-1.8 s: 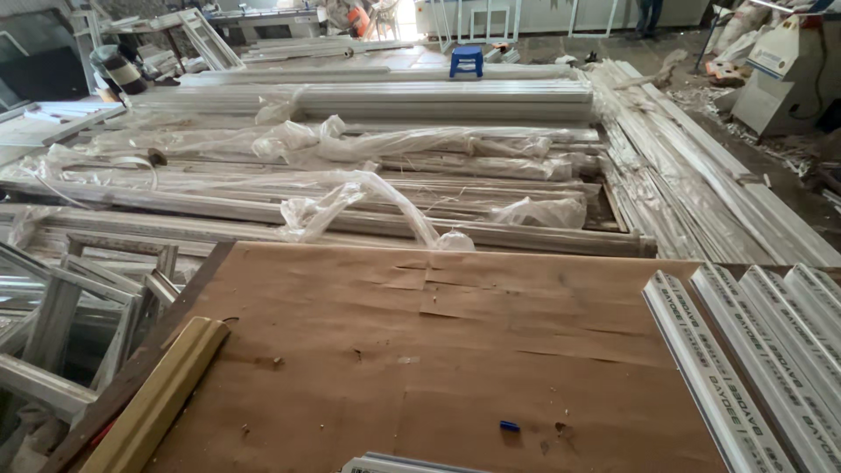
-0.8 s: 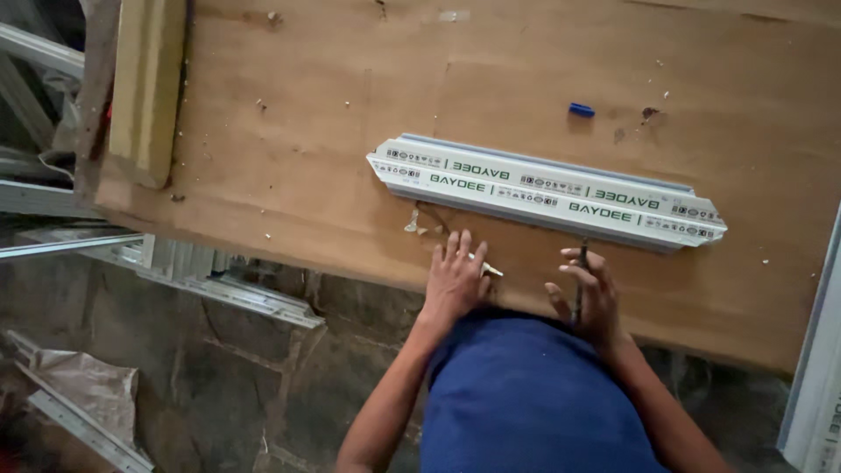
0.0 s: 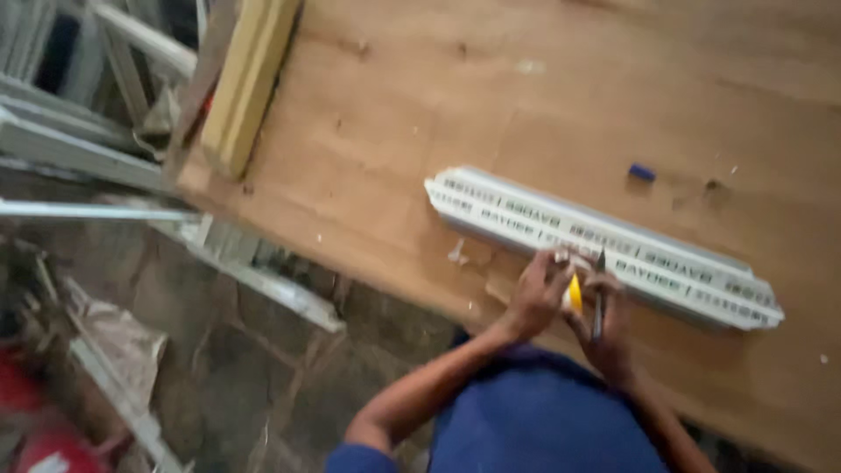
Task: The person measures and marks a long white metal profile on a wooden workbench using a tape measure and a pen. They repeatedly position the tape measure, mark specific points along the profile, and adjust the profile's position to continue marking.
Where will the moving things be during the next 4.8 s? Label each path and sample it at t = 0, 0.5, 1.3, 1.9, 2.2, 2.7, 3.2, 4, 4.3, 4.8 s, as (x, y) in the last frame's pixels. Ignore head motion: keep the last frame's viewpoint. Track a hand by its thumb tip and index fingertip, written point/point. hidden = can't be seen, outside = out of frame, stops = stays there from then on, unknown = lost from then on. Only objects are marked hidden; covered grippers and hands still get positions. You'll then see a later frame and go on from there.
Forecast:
short white mitred profile: (607, 238) (607, 238) (607, 238) (592, 231) (589, 230) (603, 233) stops
short white mitred profile: (599, 264) (599, 264) (595, 259) (584, 263) (581, 265) (581, 264) (598, 270) stops
yellow and white tape measure: (573, 293) (551, 289) (630, 274) (568, 246) (568, 247) (574, 245) (606, 249) (696, 267) (688, 269) (684, 265)
pen with blue end: (599, 297) (572, 291) (637, 280) (576, 248) (576, 249) (580, 249) (610, 248) (697, 275) (693, 276) (691, 272)
left hand: (568, 270)/(566, 253) (533, 262)/(528, 257) (441, 190)/(417, 177) (425, 195)/(413, 192) (419, 190)/(415, 189) (419, 187)/(417, 188) (428, 186)/(424, 187) (598, 278)/(597, 261) (474, 214)/(470, 205) (427, 176)/(433, 177)
right hand: (562, 308)/(587, 282) (559, 291)/(569, 280) (622, 266)/(634, 269) (569, 234)/(572, 235) (572, 236)/(572, 233) (578, 237)/(579, 234) (597, 239)/(609, 239) (682, 267)/(701, 271) (677, 271)/(700, 275) (667, 264)/(688, 266)

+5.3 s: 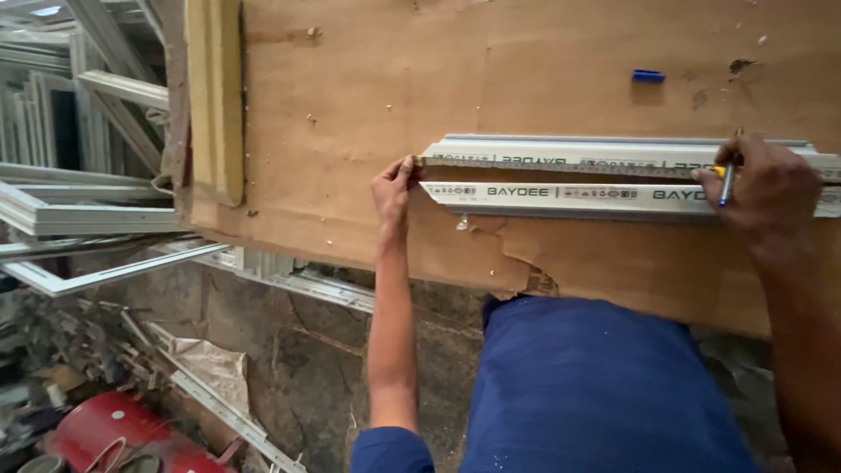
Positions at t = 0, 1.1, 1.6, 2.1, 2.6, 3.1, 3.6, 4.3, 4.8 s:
yellow and white tape measure: (721, 173) (720, 168) (730, 175) (723, 183) (703, 178) (696, 182) (696, 183) (703, 180) (703, 181)
pen with blue end: (729, 175) (726, 168) (729, 171) (713, 188) (722, 179) (702, 181) (708, 177) (721, 173) (718, 178)
left hand: (410, 156)/(418, 153) (690, 242)/(677, 184) (693, 246)/(683, 187) (672, 229)/(680, 193) (410, 154)/(410, 162) (417, 153)/(423, 154) stops
right hand: (701, 175)/(732, 176) (703, 169)/(725, 157) (708, 169)/(725, 158) (712, 176)/(710, 169) (704, 180)/(712, 181) (689, 177)/(693, 177) (684, 177)/(696, 174) (694, 176)/(706, 169) (690, 175)/(705, 174)

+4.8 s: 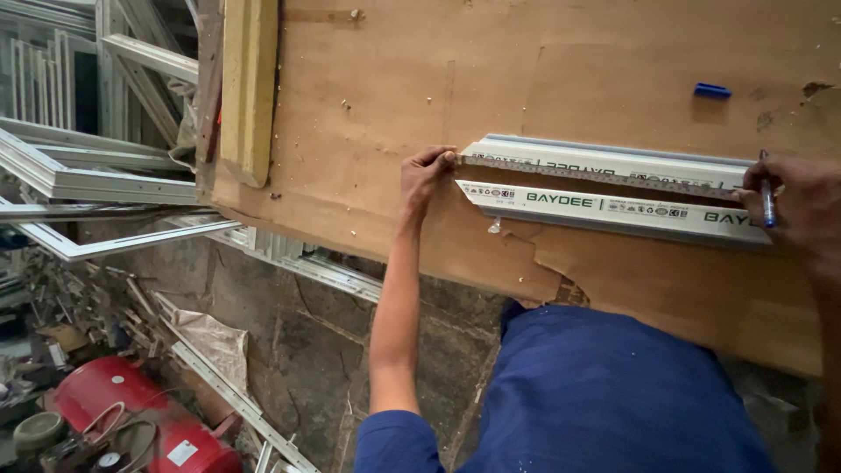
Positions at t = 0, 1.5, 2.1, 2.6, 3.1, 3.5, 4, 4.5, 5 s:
short white mitred profile: (660, 217) (660, 217) (660, 217) (660, 217) (665, 214) (661, 211) (671, 207) stops
yellow and white tape measure: (754, 196) (759, 195) (760, 194) (762, 194) (797, 187) (791, 187) (793, 182) stops
pen with blue end: (766, 194) (772, 187) (774, 187) (771, 190) (813, 183) stops
left hand: (454, 148)/(457, 143) (711, 255)/(707, 190) (717, 252)/(711, 189) (660, 236)/(654, 217) (497, 185)/(465, 179) (473, 161)/(461, 163) (476, 158)/(465, 153) (468, 155)/(456, 150) (471, 150)/(459, 146)
right hand: (736, 189)/(752, 189) (737, 189)/(756, 188) (743, 188)/(759, 186) (740, 188)/(758, 183) (753, 177)/(779, 180) (759, 178)/(782, 179) (766, 180)/(795, 176) (773, 179)/(798, 179) (769, 179)/(791, 174)

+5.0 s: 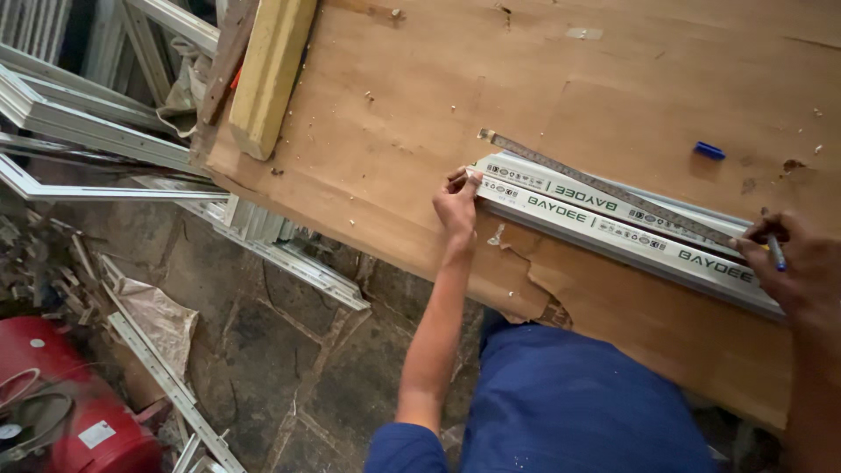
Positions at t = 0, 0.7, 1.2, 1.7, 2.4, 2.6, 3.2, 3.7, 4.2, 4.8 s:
yellow and white tape measure: (754, 247) (741, 250) (735, 255) (738, 254) (731, 256) (731, 255) (728, 252) (732, 255) (733, 255) (720, 256)
pen with blue end: (774, 247) (760, 248) (752, 251) (758, 250) (750, 253) (750, 252) (745, 249) (743, 254) (742, 253) (735, 260)
left hand: (479, 167)/(468, 162) (471, 171)/(470, 160) (472, 171)/(468, 158) (472, 170)/(469, 159) (471, 172)/(469, 159) (471, 172)/(467, 160) (471, 172)/(465, 154) (467, 174)/(464, 160) (682, 311)/(710, 279) (680, 252)/(711, 216)
right hand: (739, 242)/(758, 241) (725, 249)/(746, 245) (718, 250)/(742, 244) (723, 249)/(744, 249) (716, 248)/(738, 248) (716, 249)/(739, 249) (713, 249)/(735, 247) (720, 248)/(735, 240) (725, 247)/(737, 239) (720, 255)/(735, 253)

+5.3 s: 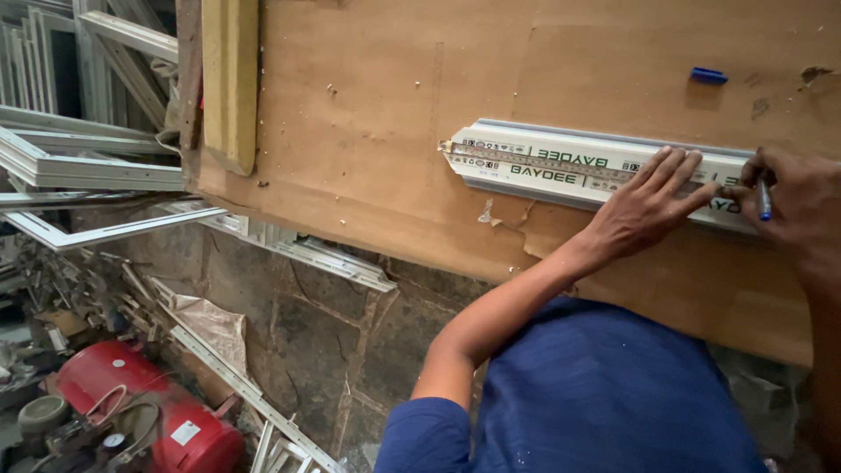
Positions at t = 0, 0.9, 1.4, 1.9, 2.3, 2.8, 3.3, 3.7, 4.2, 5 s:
pen with blue end: (763, 192) (757, 191) (757, 174) (766, 179) (759, 182) (757, 183) (759, 186) (762, 182) (760, 181) (768, 177)
left hand: (680, 201)/(716, 178) (444, 137)/(441, 142) (446, 124)/(444, 138) (444, 126)/(449, 135) (441, 125)/(445, 135) (439, 127)/(441, 136) (442, 132)/(439, 129) (643, 206)/(679, 160) (671, 195)/(717, 169) (678, 207)/(721, 180)
right hand: (731, 189)/(756, 188) (728, 188)/(752, 186) (730, 180)/(757, 166) (729, 182)/(753, 174) (727, 182)/(750, 172) (720, 182)/(746, 175) (731, 182)/(751, 175) (735, 178)/(753, 167) (736, 177)/(753, 167) (744, 172)/(759, 174)

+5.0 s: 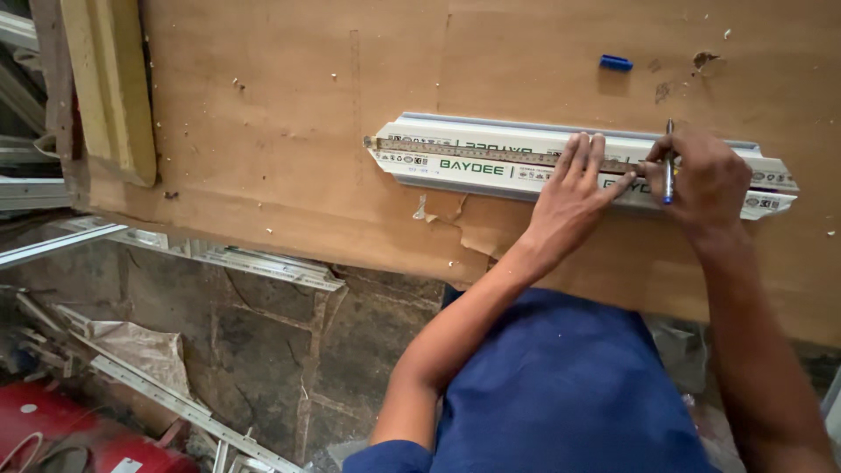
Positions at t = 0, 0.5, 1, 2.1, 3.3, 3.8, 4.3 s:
short white mitred profile: (578, 145) (578, 145) (578, 145) (556, 139) (572, 174) (598, 170) (598, 168)
short white mitred profile: (576, 183) (576, 183) (576, 183) (550, 176) (564, 208) (589, 205) (593, 199)
yellow and white tape measure: (660, 169) (701, 181) (715, 191) (715, 191) (715, 191) outside (814, 204)
pen with blue end: (669, 164) (662, 207) (668, 220) (628, 159) (663, 186) (822, 243) (804, 221)
left hand: (597, 196)/(631, 169) (618, 188)/(617, 168) (628, 197)/(619, 165) (581, 176)/(605, 129) (590, 222)/(628, 167) (432, 198)/(390, 179) (399, 180)/(383, 165)
right hand: (650, 161)/(662, 162) (643, 181)/(643, 169) (678, 209)/(671, 193) (619, 156)/(625, 138) (642, 200)/(651, 188) (800, 237)/(789, 229) (765, 206)/(769, 207)

